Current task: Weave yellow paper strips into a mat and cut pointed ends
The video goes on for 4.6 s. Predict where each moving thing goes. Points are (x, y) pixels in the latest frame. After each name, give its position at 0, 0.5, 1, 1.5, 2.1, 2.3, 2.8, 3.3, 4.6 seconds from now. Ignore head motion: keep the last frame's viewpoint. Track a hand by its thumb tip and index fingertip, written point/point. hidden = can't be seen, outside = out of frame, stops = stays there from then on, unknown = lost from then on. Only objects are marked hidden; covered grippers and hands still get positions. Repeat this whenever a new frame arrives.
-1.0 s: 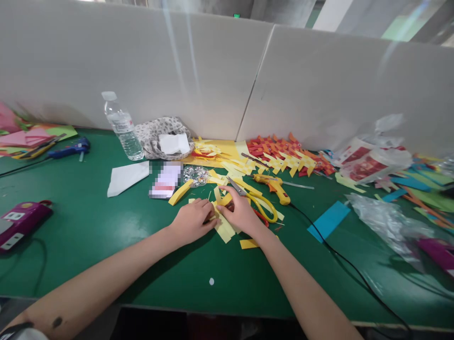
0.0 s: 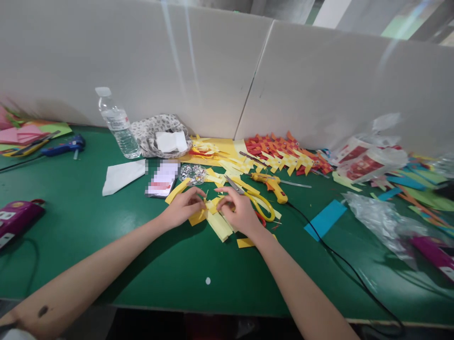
golden yellow paper strip: hidden hidden hidden hidden hidden hidden (225, 191) (213, 196) (243, 186)
left hand: (205, 204)/(206, 198) (208, 215)/(215, 207) (209, 220)/(217, 215) (206, 213)/(214, 211) (206, 211)/(212, 210) (206, 211)/(213, 210) (211, 209)/(211, 204) (211, 202)/(209, 210) (209, 215)/(211, 214)
right hand: (226, 206)/(216, 191) (238, 195)/(230, 200) (245, 192)/(235, 186) (245, 188)/(243, 180) (244, 187)/(245, 179) (245, 187)/(245, 184) (231, 184)/(231, 188) (214, 200)/(219, 192) (252, 177)/(252, 176)

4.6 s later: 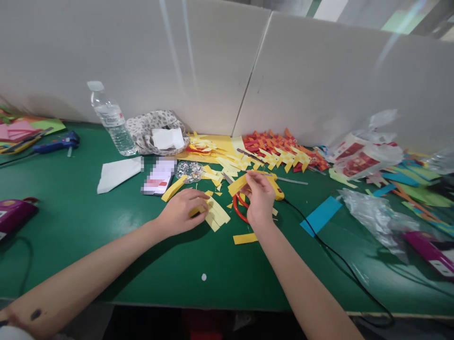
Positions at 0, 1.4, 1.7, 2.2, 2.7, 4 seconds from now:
golden yellow paper strip: (240, 183) (236, 171) (231, 173) (233, 179) (227, 181) (226, 183)
golden yellow paper strip: hidden (241, 173) (241, 180) (243, 186) (231, 186) hidden
left hand: (206, 212)/(208, 211) (207, 217)/(216, 208) (204, 207)/(210, 201) (201, 208)/(204, 205) stops
right hand: (248, 174)/(248, 173) (226, 181)/(228, 190) (225, 184)/(233, 193) (227, 183)/(225, 192) (240, 181)/(238, 166) (232, 183)/(228, 170)

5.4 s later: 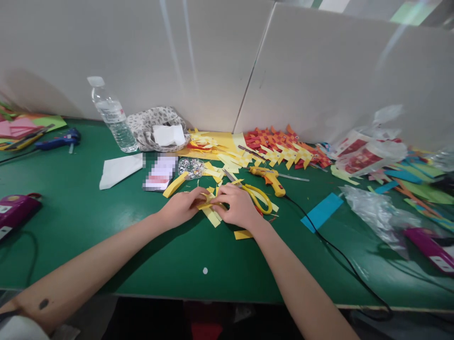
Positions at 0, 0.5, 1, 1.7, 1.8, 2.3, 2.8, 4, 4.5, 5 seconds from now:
golden yellow paper strip: (206, 205) (209, 213) (211, 210) (213, 211) (213, 211) (209, 207) (209, 205) (199, 216) stops
left hand: (196, 205)/(209, 196) (205, 208)/(209, 198) (203, 208)/(209, 198) (205, 209)/(209, 198) (204, 208)/(209, 198) (207, 209)/(210, 198) (201, 206)/(208, 198) (202, 208)/(209, 205) (199, 195)/(199, 194) (200, 200)/(198, 195)
right hand: (215, 205)/(211, 205) (216, 201)/(213, 207) (223, 190)/(219, 193) (224, 196)/(228, 201) (227, 198)/(230, 203) (214, 199)/(215, 201) (218, 195)/(217, 191) (218, 195)/(218, 191) (215, 204)/(216, 200) (215, 204)/(216, 202)

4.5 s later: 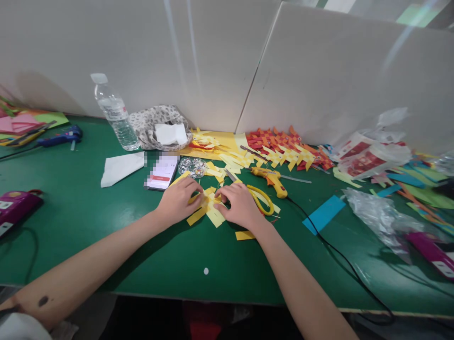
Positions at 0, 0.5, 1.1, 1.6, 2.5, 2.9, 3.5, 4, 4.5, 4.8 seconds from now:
pale yellow woven paper mat: (213, 210) (212, 209) (212, 209) (212, 207) (217, 199) (209, 199) stops
golden yellow paper strip: hidden hidden hidden hidden (243, 183) (231, 196) (229, 198) (227, 199) stops
left hand: (201, 194)/(201, 194) (201, 199)/(200, 195) (207, 203)/(205, 185) (204, 201)/(204, 183) (202, 208)/(213, 209) (200, 210)/(207, 213) (210, 223)/(213, 196) (209, 217)/(211, 196) (208, 216)/(204, 190) (209, 217)/(207, 195)
right hand: (216, 204)/(217, 200) (216, 204)/(217, 202) (216, 204)/(219, 202) (217, 200)/(223, 198) (223, 188)/(227, 177) (221, 190)/(224, 183) (222, 200)/(219, 192) (228, 201)/(219, 193) (229, 200)/(219, 194) (230, 201)/(221, 197)

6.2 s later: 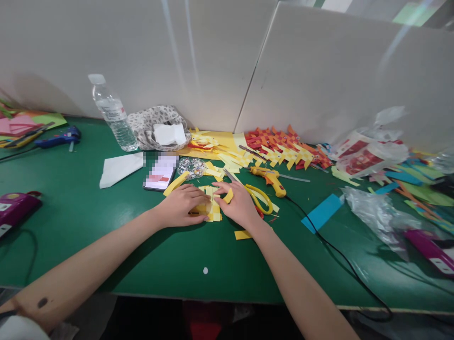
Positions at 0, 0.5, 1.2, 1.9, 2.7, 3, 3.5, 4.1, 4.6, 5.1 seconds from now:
golden yellow paper strip: (228, 197) (233, 196) (221, 193) (201, 204) (205, 203) hidden hidden hidden hidden hidden
left hand: (208, 218)/(212, 204) (208, 218)/(214, 202) (206, 217)/(214, 210) (195, 204)/(204, 190) (201, 200)/(202, 201) (202, 201)/(207, 198) (205, 209)/(209, 187) (207, 210)/(209, 189) (207, 207)/(208, 190) (205, 203)/(203, 191)
right hand: (217, 197)/(211, 185) (217, 190)/(214, 184) (212, 198)/(216, 187) (213, 205)/(209, 199) (214, 196)/(213, 195) (213, 198)/(209, 196) (212, 200)/(210, 200) (216, 190)/(216, 195) (215, 202)/(214, 185) (217, 200)/(214, 183)

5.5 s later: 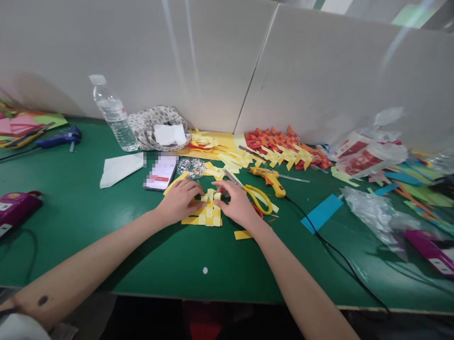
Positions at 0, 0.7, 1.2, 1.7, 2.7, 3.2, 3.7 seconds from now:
left hand: (204, 203)/(203, 196) (202, 198)/(205, 186) (206, 200)/(206, 180) (207, 202)/(203, 178) (210, 199)/(208, 189) (210, 201)/(207, 198) (210, 201)/(204, 196)
right hand: (217, 200)/(211, 184) (216, 197)/(215, 181) (216, 195)/(213, 185) (216, 195)/(214, 184) (217, 192)/(221, 181) (219, 188)/(222, 179) (214, 195)/(218, 184)

